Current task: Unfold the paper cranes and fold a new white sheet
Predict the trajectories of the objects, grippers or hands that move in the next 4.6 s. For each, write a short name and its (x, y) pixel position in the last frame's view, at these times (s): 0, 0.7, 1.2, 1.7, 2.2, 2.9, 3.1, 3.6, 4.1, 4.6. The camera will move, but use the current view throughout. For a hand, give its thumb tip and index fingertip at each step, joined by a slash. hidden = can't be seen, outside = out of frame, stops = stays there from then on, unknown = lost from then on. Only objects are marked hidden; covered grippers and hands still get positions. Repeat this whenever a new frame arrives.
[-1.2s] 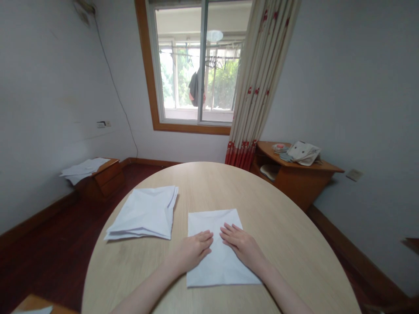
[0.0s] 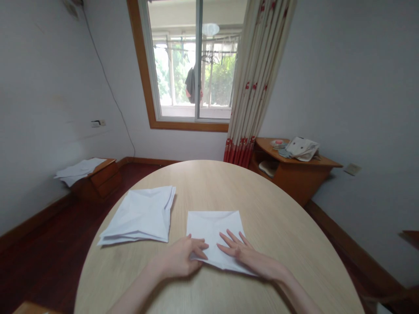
white square paper sheet: (217, 242) (219, 233) (220, 234) (218, 234) (218, 234) (215, 235) (215, 234) (213, 235) (213, 235) (217, 235)
left hand: (198, 265)/(211, 264) (200, 232)/(197, 245) (198, 228)/(196, 227) (204, 235)/(191, 215) (210, 241)/(211, 222) (213, 246)/(213, 228) (213, 246)/(214, 228) (213, 246)/(210, 225) (207, 248)/(209, 227) (197, 246)/(207, 229)
right hand: (229, 251)/(216, 244) (261, 225)/(229, 242) (235, 233)/(231, 231) (234, 229)/(244, 212) (227, 235)/(231, 215) (217, 243)/(215, 226) (216, 242)/(215, 226) (217, 244)/(215, 225) (223, 246)/(217, 227) (238, 246)/(230, 227)

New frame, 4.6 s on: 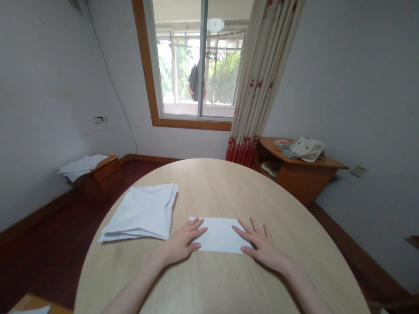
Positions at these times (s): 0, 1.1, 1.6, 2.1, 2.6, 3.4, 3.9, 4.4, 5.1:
white square paper sheet: (219, 235) (217, 238) (218, 238) (221, 238) (223, 240) (223, 257) (222, 255) (220, 253) (215, 248)
left hand: (199, 245)/(208, 229) (212, 252)/(210, 221) (212, 253)/(209, 219) (211, 248)/(209, 216) (205, 248)/(213, 230) (210, 255)/(210, 256) (214, 256)/(212, 246) (214, 252)/(216, 234) (202, 241)/(210, 241)
right hand: (240, 246)/(232, 227) (230, 245)/(228, 221) (231, 242)/(230, 217) (246, 235)/(235, 223) (250, 243)/(239, 239) (227, 258)/(221, 252) (224, 256)/(216, 238) (229, 251)/(220, 242) (226, 259)/(215, 241)

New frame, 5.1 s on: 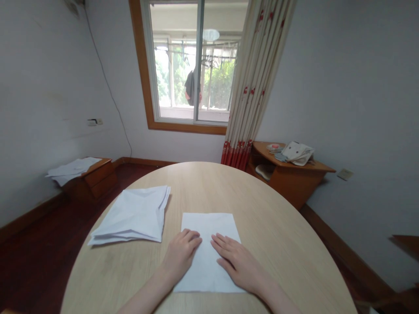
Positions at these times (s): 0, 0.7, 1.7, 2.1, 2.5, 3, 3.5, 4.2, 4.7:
white square paper sheet: (208, 249) (212, 242) (213, 237) (217, 242) (217, 239) (211, 237) (211, 235) (210, 238) (209, 241)
left hand: (196, 243)/(203, 243) (203, 286)/(208, 244) (200, 256)/(204, 247) (201, 252)/(205, 246) (198, 237)/(202, 242) (190, 227)/(186, 214) (192, 234)/(196, 217) (207, 246)/(206, 222) (205, 248)/(208, 235)
right hand: (219, 260)/(208, 243) (218, 254)/(209, 238) (221, 250)/(212, 240) (230, 243)/(215, 242) (251, 235)/(224, 239) (236, 234)/(234, 216) (234, 233)/(241, 215) (220, 242)/(215, 224) (218, 248)/(212, 234)

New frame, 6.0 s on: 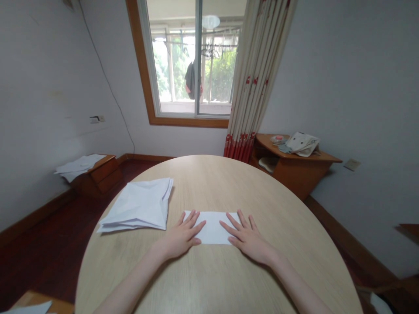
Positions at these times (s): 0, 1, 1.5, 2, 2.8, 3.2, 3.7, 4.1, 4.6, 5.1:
white square paper sheet: (213, 228) (217, 226) (217, 226) (217, 225) (214, 223) (215, 226) (212, 243) (213, 244) (212, 241) (212, 239)
left hand: (200, 239)/(206, 222) (194, 236)/(201, 216) (192, 234)/(197, 208) (194, 219)/(194, 201) (183, 205)/(187, 196) (177, 207)/(197, 215) (204, 228)/(205, 235) (210, 250)/(207, 235) (207, 242)/(211, 232) (204, 236)/(213, 230)
right hand: (228, 237)/(219, 222) (242, 240)/(242, 213) (244, 238)/(242, 211) (239, 226)/(239, 205) (250, 210)/(240, 202) (250, 213)/(236, 216) (226, 238)/(220, 231) (222, 242)/(214, 225) (221, 243)/(211, 230) (224, 283)/(213, 229)

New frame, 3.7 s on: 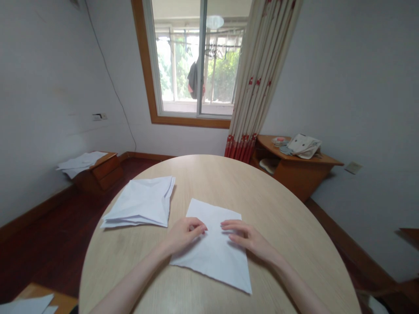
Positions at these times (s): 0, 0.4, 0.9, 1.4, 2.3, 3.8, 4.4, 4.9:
white square paper sheet: (213, 242) (214, 243) (213, 239) (214, 238) (214, 231) (219, 230) (218, 233) (215, 233)
left hand: (206, 227)/(207, 234) (211, 249)/(209, 233) (208, 241)/(212, 230) (205, 234)/(214, 229) (209, 240)/(214, 231) (206, 225)/(199, 231) (204, 224)/(198, 215) (203, 223)/(200, 216)
right hand: (228, 236)/(221, 230) (223, 241)/(215, 224) (223, 242)/(213, 229) (225, 281)/(214, 228) (221, 259)/(214, 249) (234, 225)/(236, 234) (232, 222)/(231, 217) (219, 237)/(211, 224)

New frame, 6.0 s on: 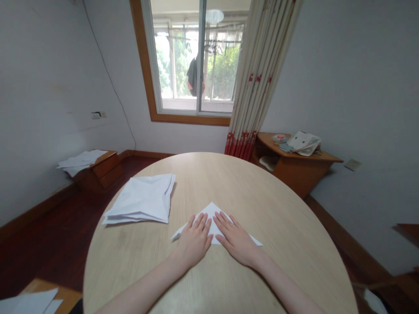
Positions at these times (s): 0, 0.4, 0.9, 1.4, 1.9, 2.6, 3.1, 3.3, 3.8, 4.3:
white square paper sheet: (213, 227) (214, 227) (214, 226) (214, 224) (218, 217) (226, 214) (229, 214) (228, 215) (227, 217) (224, 217)
left hand: (212, 234)/(211, 220) (212, 234)/(211, 220) (211, 234)/(209, 219) (208, 232)/(206, 218) (206, 226)/(202, 210) (203, 223)/(201, 220) (201, 216)/(202, 220) (199, 216)/(201, 219) (202, 226)/(204, 214) (201, 225)/(202, 212)
right hand: (216, 236)/(211, 219) (215, 235)/(214, 217) (219, 232)/(222, 211) (228, 225)/(233, 206) (236, 218)/(235, 205) (232, 219)/(227, 207) (222, 229)/(217, 212) (221, 230)/(217, 215) (222, 229)/(214, 217) (224, 226)/(219, 214)

